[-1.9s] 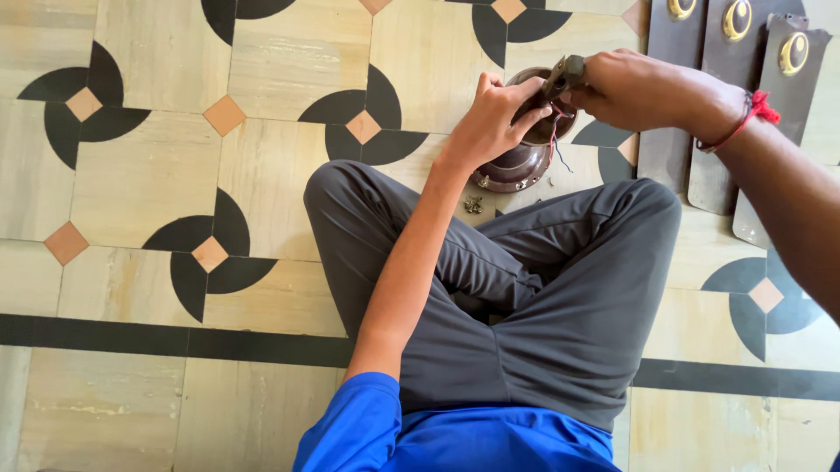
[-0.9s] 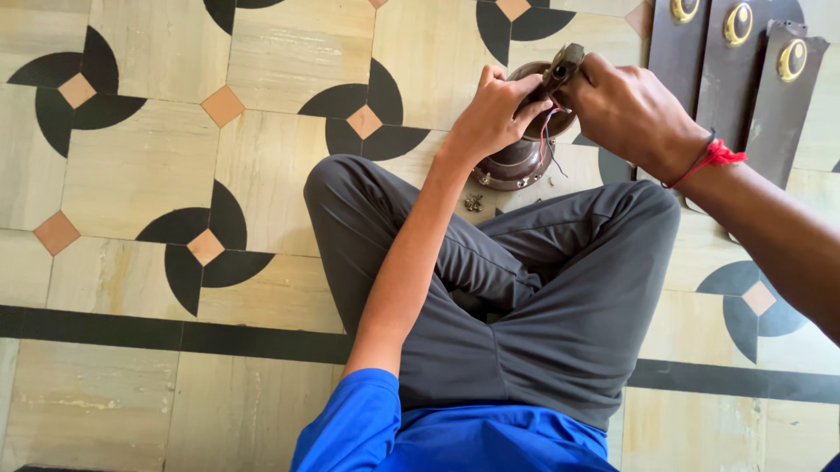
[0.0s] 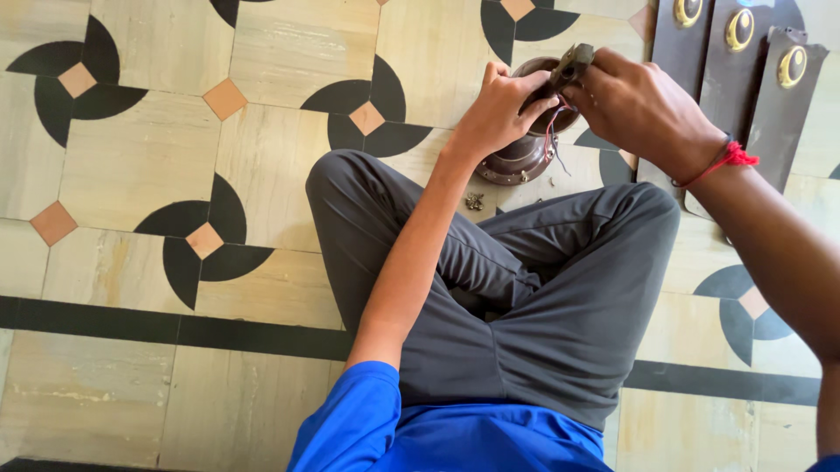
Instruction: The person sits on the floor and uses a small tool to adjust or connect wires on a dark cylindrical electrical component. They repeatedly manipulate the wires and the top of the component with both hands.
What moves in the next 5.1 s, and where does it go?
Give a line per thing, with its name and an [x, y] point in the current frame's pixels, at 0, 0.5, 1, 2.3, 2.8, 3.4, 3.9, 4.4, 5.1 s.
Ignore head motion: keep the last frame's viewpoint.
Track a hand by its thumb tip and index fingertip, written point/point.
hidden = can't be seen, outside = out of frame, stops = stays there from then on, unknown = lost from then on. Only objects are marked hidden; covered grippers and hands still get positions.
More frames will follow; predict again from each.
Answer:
dark brown ceiling fan motor with downrod and wires: [533, 121] [536, 118] [536, 121] [543, 118] [545, 118] [544, 120] [548, 120] [551, 124] [543, 128]
left hand: [558, 101]/[549, 90] [548, 86]/[554, 64] [583, 62]/[576, 30] [567, 73]/[571, 48] [563, 75]/[564, 62] [559, 74]/[565, 60] [572, 75]/[569, 61] [578, 87]/[582, 64] [557, 78]/[578, 71]
right hand: [571, 96]/[578, 86] [584, 83]/[595, 78] [585, 82]/[585, 79] [582, 91]/[593, 90] [585, 86]/[587, 79] [579, 83]/[587, 84] [581, 86]/[581, 77] [586, 140]/[601, 116] [568, 152]/[576, 133]

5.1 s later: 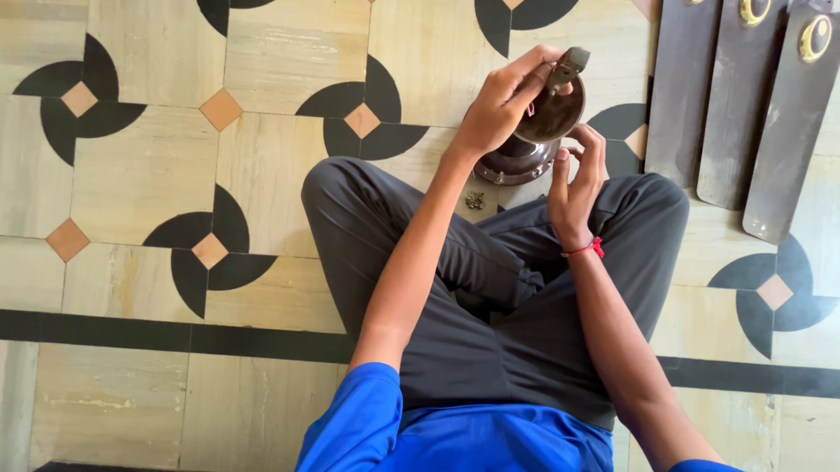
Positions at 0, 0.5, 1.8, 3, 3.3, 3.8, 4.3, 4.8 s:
left hand: [548, 70]/[571, 62] [564, 79]/[556, 52] [562, 76]/[564, 59] [566, 75]/[569, 68] [562, 78]/[564, 58] stops
right hand: [563, 146]/[573, 124] [564, 145]/[578, 125] [570, 85]/[575, 72] [560, 90]/[568, 94] [562, 86]/[569, 87] stops

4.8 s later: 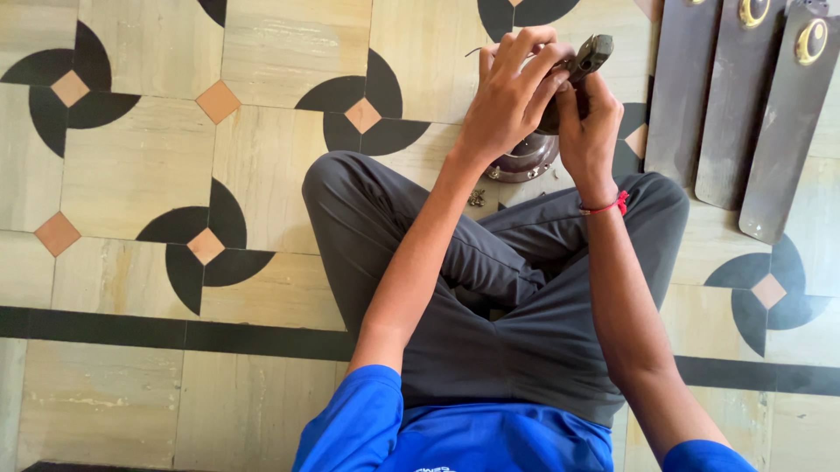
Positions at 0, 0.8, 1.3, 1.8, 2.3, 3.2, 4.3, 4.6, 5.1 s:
left hand: [563, 74]/[565, 52] [559, 77]/[564, 53] [561, 72]/[560, 66] [560, 71]/[560, 68] [570, 80]/[572, 46] [577, 83]/[582, 45] [587, 67]/[596, 45] [586, 66]/[595, 42] [584, 61]/[589, 41]
right hand: [564, 79]/[565, 77] [561, 85]/[563, 80] [558, 86]/[565, 86] [558, 87]/[565, 86] [562, 88]/[559, 80] [560, 89]/[560, 85] [561, 92]/[566, 96] stops

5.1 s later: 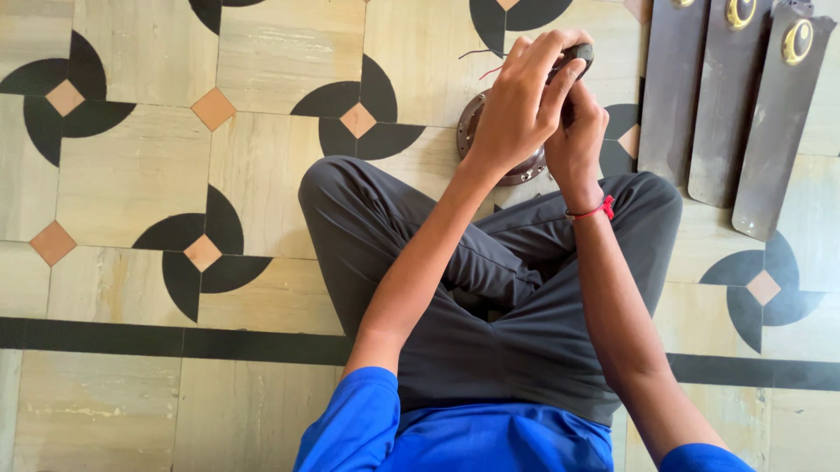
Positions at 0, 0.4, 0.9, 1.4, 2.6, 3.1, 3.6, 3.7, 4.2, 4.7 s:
left hand: [577, 63]/[582, 44] [576, 64]/[580, 44] [577, 71]/[583, 43] [583, 88]/[591, 49] [573, 70]/[586, 38] [571, 72]/[574, 47] [568, 70]/[572, 49] [568, 69]/[570, 49] [569, 68]/[570, 47] [568, 90]/[588, 35]
right hand: [551, 89]/[557, 92] [551, 91]/[552, 90] [551, 97]/[556, 93] [552, 102]/[555, 99] [562, 90]/[586, 55] [577, 75]/[598, 55] [577, 74]/[597, 55] [577, 73]/[597, 51] [579, 72]/[602, 50] [586, 76]/[605, 46]

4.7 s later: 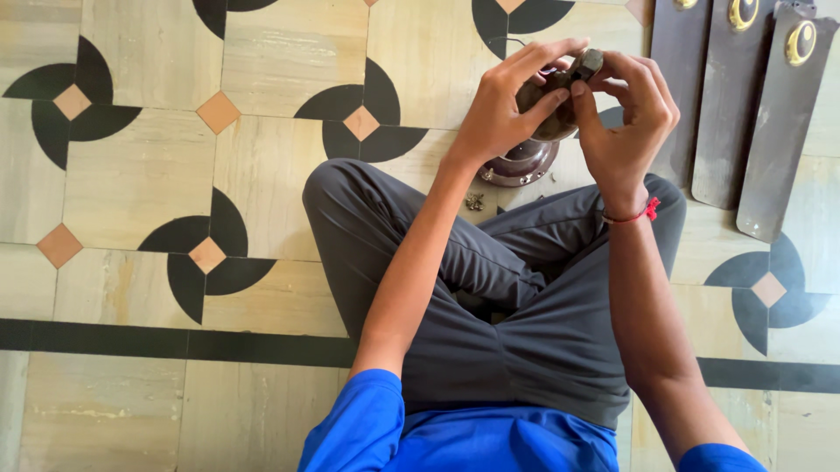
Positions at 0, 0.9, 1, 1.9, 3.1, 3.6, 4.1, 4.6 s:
right hand: [581, 79]/[598, 51] [590, 79]/[574, 79] [590, 79]/[572, 76] [587, 76]/[568, 70] [591, 60]/[597, 43] [593, 56]/[603, 45] stops

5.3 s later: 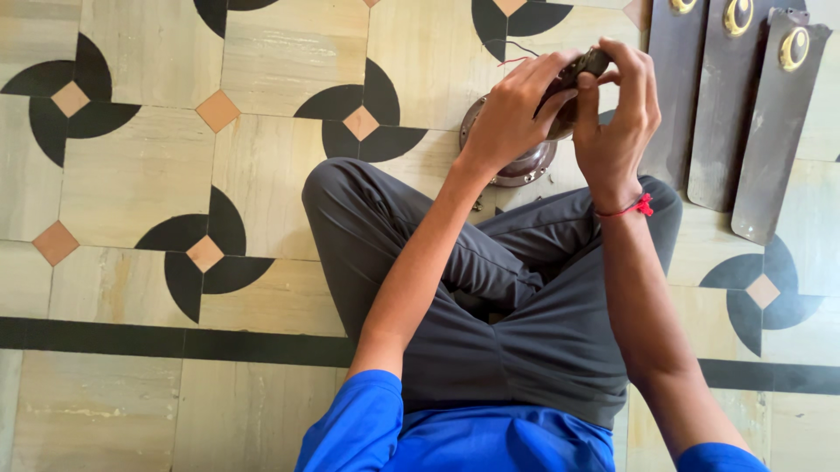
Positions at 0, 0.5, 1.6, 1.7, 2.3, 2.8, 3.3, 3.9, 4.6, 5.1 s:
left hand: [569, 89]/[574, 54] [570, 90]/[572, 53] [580, 86]/[584, 35] [575, 86]/[588, 40] [572, 87]/[574, 53] [575, 84]/[564, 43] [576, 85]/[571, 47] [578, 84]/[572, 48] [576, 89]/[572, 64] [578, 91]/[564, 77]
right hand: [588, 69]/[605, 45] [593, 62]/[595, 51] [585, 84]/[591, 56] [586, 82]/[595, 53] [580, 80]/[591, 60] [584, 78]/[593, 64] [590, 73]/[597, 56] [589, 73]/[595, 58] [581, 88]/[593, 42] [580, 84]/[589, 57]

